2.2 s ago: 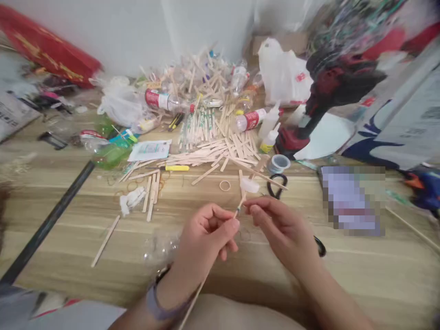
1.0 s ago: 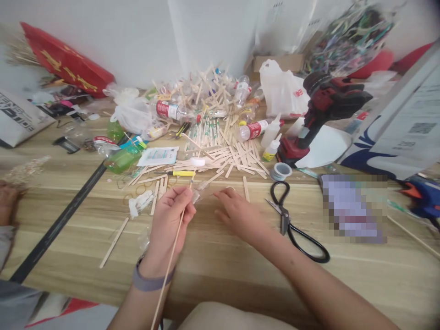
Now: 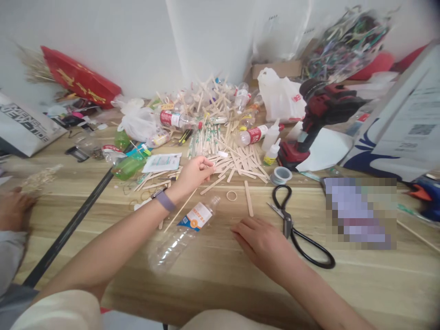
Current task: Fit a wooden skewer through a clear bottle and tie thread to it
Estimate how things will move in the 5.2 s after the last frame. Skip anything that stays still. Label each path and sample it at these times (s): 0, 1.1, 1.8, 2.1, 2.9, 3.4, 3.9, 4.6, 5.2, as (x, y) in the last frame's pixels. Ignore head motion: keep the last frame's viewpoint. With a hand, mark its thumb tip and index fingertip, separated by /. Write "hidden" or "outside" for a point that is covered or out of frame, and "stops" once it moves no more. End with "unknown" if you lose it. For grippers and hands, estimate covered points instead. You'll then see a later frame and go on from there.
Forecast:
wooden skewer with white cap and stick propeller: (194, 192) (197, 190) (197, 190) (198, 190) (232, 175) (237, 174) (246, 164) (212, 206) (208, 208)
clear bottle with orange and blue label: (183, 234) (212, 225) (200, 216) (198, 219) (189, 238) (178, 243) (177, 244) (188, 229) (193, 224)
thin thread: hidden (232, 237) (254, 239) (255, 238) hidden hidden hidden hidden hidden
left hand: (215, 169)/(213, 169) (208, 246)/(217, 210) (200, 226)/(200, 192) (197, 230)/(197, 196) (188, 242)/(186, 206) (178, 256)/(179, 210) (184, 251)/(186, 207) (204, 211)/(212, 204) (207, 206)/(216, 200)
right hand: (236, 231)/(232, 234) (239, 242)/(238, 250) (242, 192)/(239, 198) (217, 167)/(216, 168) (268, 138)/(261, 146) (275, 139)/(270, 144) (282, 126)/(276, 131) (231, 151)/(227, 158) (234, 155)/(225, 164)

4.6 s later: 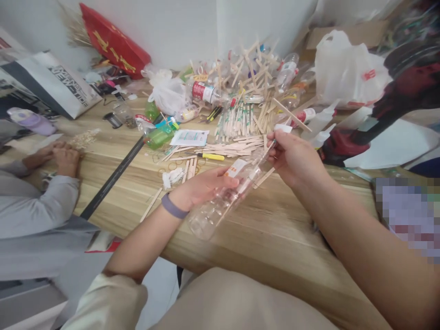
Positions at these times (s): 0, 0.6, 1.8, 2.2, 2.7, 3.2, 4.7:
wooden skewer with white cap and stick propeller: (246, 183) (244, 184) (245, 184) (245, 185) (246, 186) (245, 187) (242, 195)
left hand: (244, 185)/(248, 181) (249, 181)/(254, 178) (249, 181)/(258, 179) (248, 181)/(256, 180) (249, 183)/(257, 182) (249, 184)/(258, 183) (241, 196)/(250, 169)
right hand: (274, 131)/(270, 137) (278, 135)/(269, 142) (276, 133)/(271, 143) (275, 138)/(273, 146) (275, 141)/(275, 146) (276, 138)/(276, 148) (275, 150)/(264, 151)

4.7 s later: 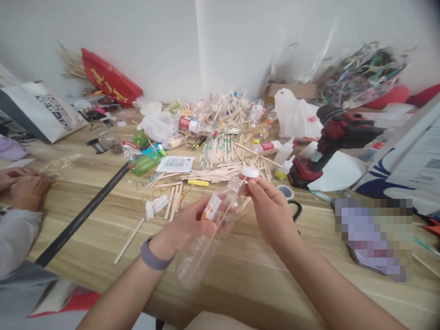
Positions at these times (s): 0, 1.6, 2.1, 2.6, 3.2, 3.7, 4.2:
wooden skewer with white cap and stick propeller: (221, 225) (201, 223) (222, 234) (224, 236) (224, 246) (222, 254) (222, 262)
clear bottle with orange and blue label: (207, 235) (198, 220) (217, 237) (219, 244) (219, 248) (220, 252) (223, 253)
left hand: (219, 227)/(228, 198) (204, 204)/(210, 189) (225, 226)/(236, 206) (224, 227)/(245, 224) (241, 232)/(243, 224) (247, 246)/(247, 234) (252, 253)/(244, 237)

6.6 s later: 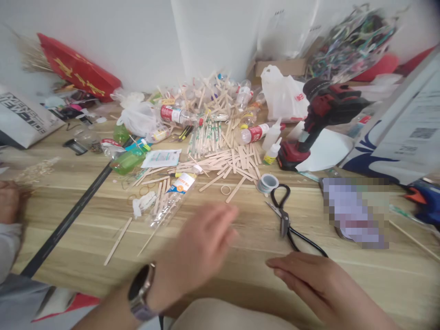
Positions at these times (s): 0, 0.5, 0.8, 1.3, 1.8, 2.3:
black scissors: (285, 221) (285, 221) (285, 221) (286, 223) (354, 230) (289, 236)
thin thread: hidden (242, 239) (249, 239) (263, 235) (261, 226) hidden
left hand: (229, 226)/(234, 204) (219, 236)/(222, 244) (244, 245)/(248, 225) (248, 238)/(249, 246) (241, 228)/(241, 230) (242, 223)/(243, 236)
right hand: (278, 267)/(266, 273) (272, 241)/(260, 240) (260, 239)/(251, 244) (301, 239)/(294, 231) (370, 244)/(356, 259) (331, 266)/(332, 286)

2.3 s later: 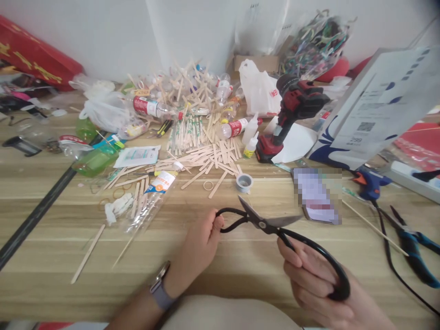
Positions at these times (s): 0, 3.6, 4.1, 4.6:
black scissors: (265, 225) hidden hidden (293, 277)
thin thread: hidden (272, 233) (270, 257) (267, 258)
left hand: (224, 217)/(225, 229) (279, 263)/(283, 263) (274, 261)/(276, 272) (266, 265)/(266, 279)

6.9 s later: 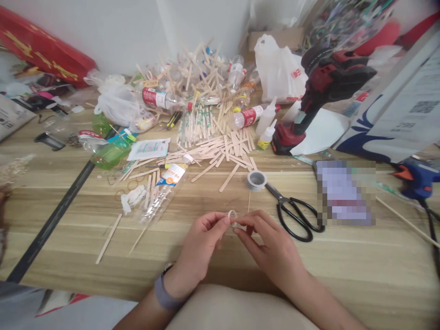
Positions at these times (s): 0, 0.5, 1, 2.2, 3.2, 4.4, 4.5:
small pale plastic ring: (232, 217) (236, 223) (234, 221) (239, 227) (239, 225) (232, 218) (232, 218)
left hand: (234, 216)/(233, 225) (236, 223)/(235, 232) (230, 227)/(232, 226) (235, 233)/(240, 236) (234, 232)/(236, 241) (234, 221)/(232, 226) (233, 222)/(233, 224)
right hand: (240, 226)/(233, 225) (240, 230)/(234, 233) (244, 228)/(239, 234) (246, 222)/(247, 226) (236, 214)/(236, 221) (240, 225)/(239, 234) (241, 227)/(240, 235)

